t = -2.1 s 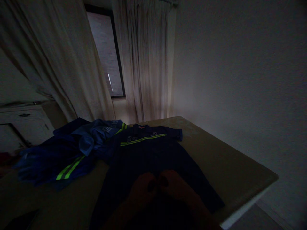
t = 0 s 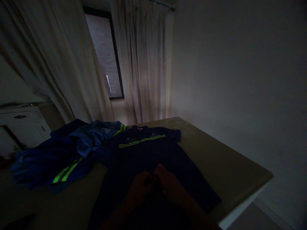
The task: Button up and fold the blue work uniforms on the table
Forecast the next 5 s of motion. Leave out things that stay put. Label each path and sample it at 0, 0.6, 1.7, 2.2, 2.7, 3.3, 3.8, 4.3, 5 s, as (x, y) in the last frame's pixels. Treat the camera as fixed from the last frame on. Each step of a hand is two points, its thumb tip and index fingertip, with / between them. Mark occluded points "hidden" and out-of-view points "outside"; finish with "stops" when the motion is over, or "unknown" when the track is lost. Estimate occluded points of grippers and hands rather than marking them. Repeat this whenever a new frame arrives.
navy work shirt with reflective stripe: (151, 171) (151, 171) (150, 171) (148, 176) (152, 177) (153, 179) (151, 174) (150, 168) (152, 173)
left hand: (153, 182)/(151, 185) (153, 181)/(152, 182) (154, 182)/(153, 186) outside unknown
right hand: (158, 177)/(154, 179) (157, 177)/(154, 179) (157, 172)/(156, 173) (192, 199)/(191, 199) (203, 201)/(203, 199) (181, 219)/(177, 203) (161, 139)/(159, 135) (166, 136)/(165, 133) (161, 141)/(157, 140)

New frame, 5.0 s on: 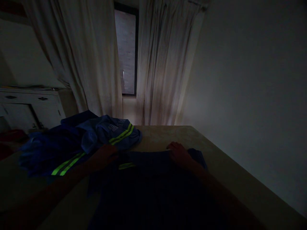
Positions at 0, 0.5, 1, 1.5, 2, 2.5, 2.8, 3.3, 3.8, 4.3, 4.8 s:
navy work shirt with reflective stripe: (156, 190) (155, 192) (161, 200) (160, 201) (161, 201) (160, 198) (160, 201) (160, 200) (160, 201) (160, 199) (159, 196)
left hand: (117, 154)/(118, 154) (105, 155)/(101, 158) (133, 177)/(134, 171) (125, 198)/(128, 195) (121, 174)/(120, 170) (126, 160)/(128, 158) unknown
right hand: (170, 153)/(167, 149) (137, 176)/(134, 164) (143, 167)/(141, 168) (140, 166)/(141, 159) (144, 162)/(146, 150) (142, 162)/(144, 151) (140, 165)/(139, 154) (136, 169)/(135, 162) (132, 188)/(130, 169) (144, 167)/(143, 166) (187, 141)/(187, 142)

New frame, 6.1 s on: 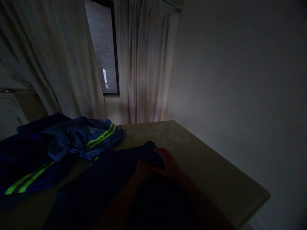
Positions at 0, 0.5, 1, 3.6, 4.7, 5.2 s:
navy work shirt with reflective stripe: (129, 189) (129, 189) (128, 191) (130, 167) (125, 179) (123, 182)
right hand: (153, 170)/(153, 153) (161, 164)/(156, 162) (158, 169)/(151, 168) (174, 145)/(175, 139) (159, 153)/(155, 144) (159, 148)/(158, 145)

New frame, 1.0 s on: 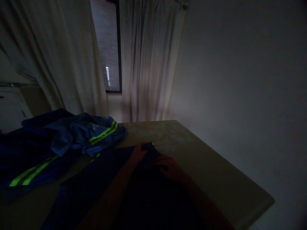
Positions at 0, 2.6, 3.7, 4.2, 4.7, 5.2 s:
navy work shirt with reflective stripe: (130, 189) (131, 165) (126, 177) (124, 180) (118, 182) (147, 172)
right hand: (160, 169)/(152, 167) (177, 145)/(177, 139) (161, 152)/(157, 143) (160, 147)/(159, 144) (131, 187)/(129, 166) (170, 170)/(165, 170)

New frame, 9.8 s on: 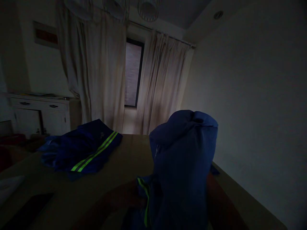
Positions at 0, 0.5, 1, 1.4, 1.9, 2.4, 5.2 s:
light blue work shirt: (180, 169) (165, 158) (147, 180) (145, 176) (140, 177) (140, 180) (151, 189)
left hand: (148, 203)/(158, 185) (128, 118)/(127, 106) (122, 168)/(120, 163) (122, 161)/(123, 163) (144, 224)/(146, 224) (135, 229)/(149, 206) (152, 188)/(149, 196)

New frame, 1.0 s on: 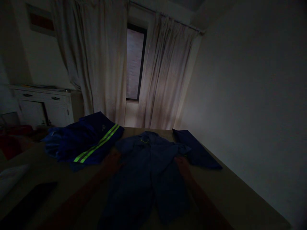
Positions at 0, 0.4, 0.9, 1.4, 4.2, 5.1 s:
light blue work shirt: (149, 172) (146, 170) (141, 170) (141, 172) (153, 182) (151, 182)
left hand: (124, 160)/(122, 155) (123, 154)/(125, 156) (145, 215)/(147, 214) (136, 218)/(151, 199) (154, 182)/(150, 188) (148, 156)/(149, 157)
right hand: (172, 159)/(173, 155) (177, 164)/(173, 159) (160, 159)/(167, 144) (162, 177)/(162, 162) (157, 176)/(156, 176) (152, 161)/(151, 162)

